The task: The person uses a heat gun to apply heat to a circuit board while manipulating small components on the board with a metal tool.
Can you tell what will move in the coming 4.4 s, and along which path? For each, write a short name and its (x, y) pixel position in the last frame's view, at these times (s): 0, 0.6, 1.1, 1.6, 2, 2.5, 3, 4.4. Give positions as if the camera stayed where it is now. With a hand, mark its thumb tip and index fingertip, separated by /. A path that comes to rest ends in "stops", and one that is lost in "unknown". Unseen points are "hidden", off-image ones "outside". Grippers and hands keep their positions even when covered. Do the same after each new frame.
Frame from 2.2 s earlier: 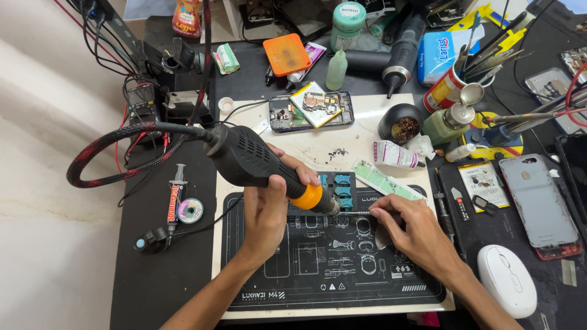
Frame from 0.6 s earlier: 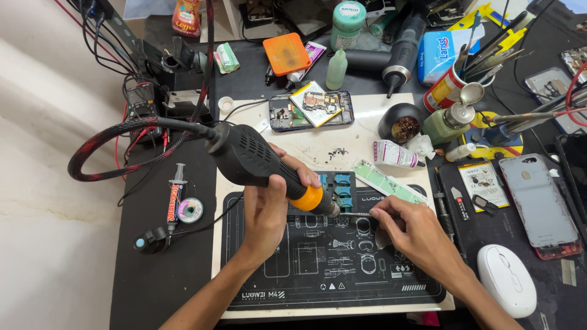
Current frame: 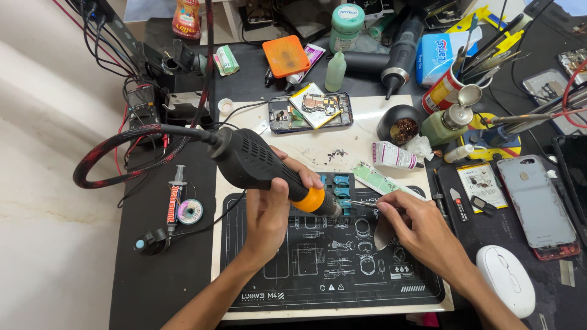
metal tweezers: (373, 206) (378, 196) stops
right hand: (380, 207)/(381, 204) (383, 204)/(381, 192) (386, 200)/(382, 193) stops

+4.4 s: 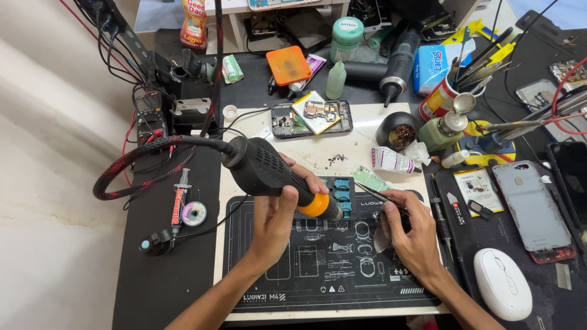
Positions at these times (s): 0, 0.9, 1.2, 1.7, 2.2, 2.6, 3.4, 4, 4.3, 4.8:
black and orange heat gun: (278, 178) (281, 180) (275, 192) (244, 281) (236, 301) (251, 293) (273, 229) (279, 213) (281, 202) (274, 194)
metal tweezers: (379, 196) (381, 200) (390, 208) (365, 246) (392, 257) (391, 251) (395, 221) (398, 212) (394, 210) (389, 205)
left hand: (290, 189)/(294, 164) (294, 188)/(297, 166) (284, 201)/(290, 174) (221, 275)/(259, 242) (206, 297)/(246, 261) (225, 284)/(259, 258) (285, 235)/(289, 211) (291, 218)/(297, 194) (293, 207)/(298, 185) (286, 205)/(291, 182)
right hand: (387, 203)/(385, 194) (389, 206)/(387, 197) (392, 217)/(379, 207) (377, 253)/(351, 245) (402, 264)/(379, 252) (396, 258)/(377, 248) (393, 237)/(385, 226) (395, 225)/(389, 215) (393, 223)/(387, 213) (390, 218)/(377, 211)

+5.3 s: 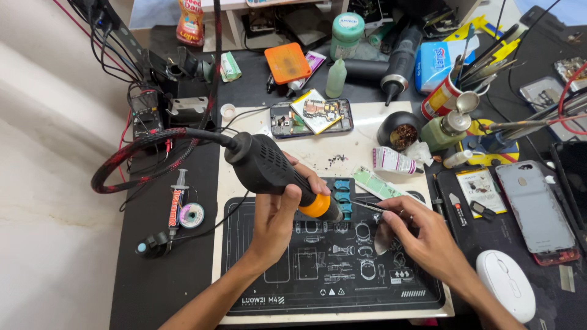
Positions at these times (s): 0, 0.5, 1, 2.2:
metal tweezers: (378, 209) (369, 220) stops
right hand: (387, 216)/(381, 208) (375, 219)/(378, 222) stops

